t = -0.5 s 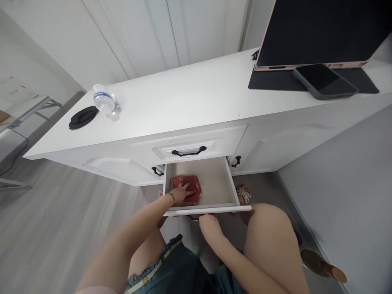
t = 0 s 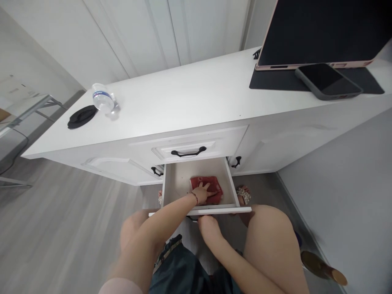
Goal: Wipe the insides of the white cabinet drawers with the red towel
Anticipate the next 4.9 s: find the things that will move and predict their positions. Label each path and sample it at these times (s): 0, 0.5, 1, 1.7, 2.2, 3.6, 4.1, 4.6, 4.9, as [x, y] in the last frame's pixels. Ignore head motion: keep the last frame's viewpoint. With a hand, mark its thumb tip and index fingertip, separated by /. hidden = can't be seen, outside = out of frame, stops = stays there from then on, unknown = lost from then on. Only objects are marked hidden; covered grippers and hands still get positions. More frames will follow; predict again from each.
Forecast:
red patterned towel: [207, 189] [213, 186] [194, 183] [198, 244] [187, 267] [178, 198] [214, 196] [225, 196] [217, 197]
white drawer with black handle: [200, 212] [200, 213] [198, 229] [177, 293] [177, 293] [199, 203] [200, 204] [202, 201] [201, 199]
left hand: [208, 204]/[217, 193] [212, 189]/[222, 191] [192, 185]/[195, 181] [176, 259]/[177, 242] [183, 253]/[181, 238] [191, 196]/[183, 191] [225, 200]/[225, 192] [232, 204]/[236, 201] [224, 205]/[226, 202]
right hand: [203, 220]/[200, 221] [202, 221]/[200, 219] [209, 234]/[202, 229] [220, 239]/[214, 221] [202, 260]/[196, 248] [238, 177]/[233, 183] stops

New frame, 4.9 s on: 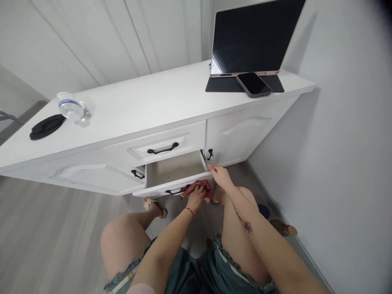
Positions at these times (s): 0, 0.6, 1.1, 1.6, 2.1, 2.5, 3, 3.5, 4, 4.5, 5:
red patterned towel: [197, 189] [160, 200] [147, 200] [179, 191] [183, 192] [168, 196] [143, 204] [153, 209] [164, 216] [163, 206] [161, 198]
white drawer with black handle: [175, 186] [175, 188] [175, 190] [173, 188] [175, 188] [176, 188] [172, 190] [175, 189] [176, 186] [172, 169] [171, 165]
left hand: [204, 195]/[206, 192] [167, 205]/[173, 201] [154, 209]/[161, 199] [186, 202]/[188, 198] [187, 198]/[193, 194] [172, 202]/[177, 199] [152, 211]/[157, 202] [155, 218]/[157, 214] [167, 216]/[165, 215] [158, 206]/[161, 196] [149, 196]/[154, 190]
right hand: [209, 165]/[207, 172] [209, 166]/[207, 172] [208, 166]/[207, 172] [208, 166]/[207, 173] [207, 167]/[207, 174] [207, 167]/[207, 174] [202, 170]/[201, 170] [182, 198]/[181, 194] [180, 192]/[180, 190] [177, 173]/[177, 174] [176, 171]/[174, 168]

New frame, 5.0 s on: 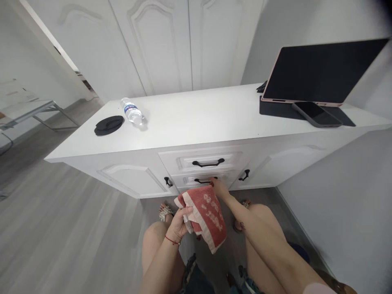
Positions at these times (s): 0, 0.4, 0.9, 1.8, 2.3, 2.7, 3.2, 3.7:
red patterned towel: [204, 214] [201, 220] [222, 282] outside outside outside [267, 278] hidden
left hand: [193, 209]/[195, 202] [195, 209]/[204, 211] [205, 274]/[209, 255] outside/[145, 274] unknown
right hand: [209, 185]/[207, 181] [209, 222]/[213, 206] [260, 251]/[233, 237] [335, 242]/[304, 215] [366, 215]/[338, 195] unknown

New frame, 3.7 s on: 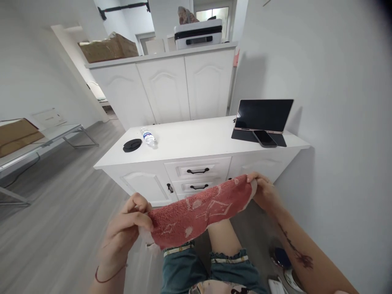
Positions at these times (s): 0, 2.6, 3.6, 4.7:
red patterned towel: [201, 212] [187, 227] [167, 226] [176, 177]
white drawer with black handle: [198, 169] [198, 169] [200, 180] [203, 206]
left hand: [133, 224]/[149, 234] [174, 221]/[170, 209] [154, 223]/[148, 213] [168, 184]/[170, 174]
right hand: [252, 178]/[249, 182] [196, 199]/[192, 201] [199, 186]/[200, 187] [203, 215]/[203, 215]

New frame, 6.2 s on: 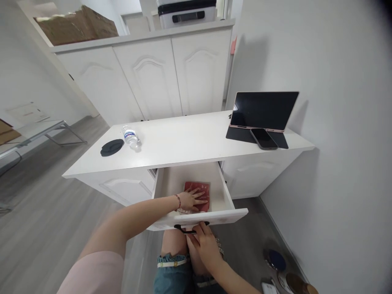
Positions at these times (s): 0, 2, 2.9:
red patterned towel: [196, 197] [174, 178] [174, 189]
left hand: [199, 212]/[207, 204] [179, 188]/[181, 173] [176, 198]/[179, 196]

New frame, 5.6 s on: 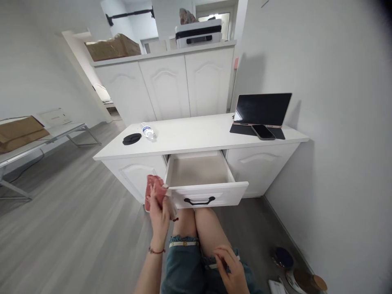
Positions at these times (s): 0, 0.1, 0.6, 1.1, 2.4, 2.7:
red patterned towel: [157, 193] [161, 190] [178, 190] [203, 187] [232, 190] [231, 197]
left hand: [165, 197]/[158, 185] [174, 194]/[172, 184] [192, 193]/[190, 187] [216, 193]/[215, 188] [236, 201]/[246, 194] [234, 208]/[243, 201]
right hand: [218, 256]/[213, 255] [219, 260]/[214, 258] [250, 203]/[248, 192] [251, 190]/[250, 178] [262, 177]/[249, 174] [256, 178]/[244, 177]

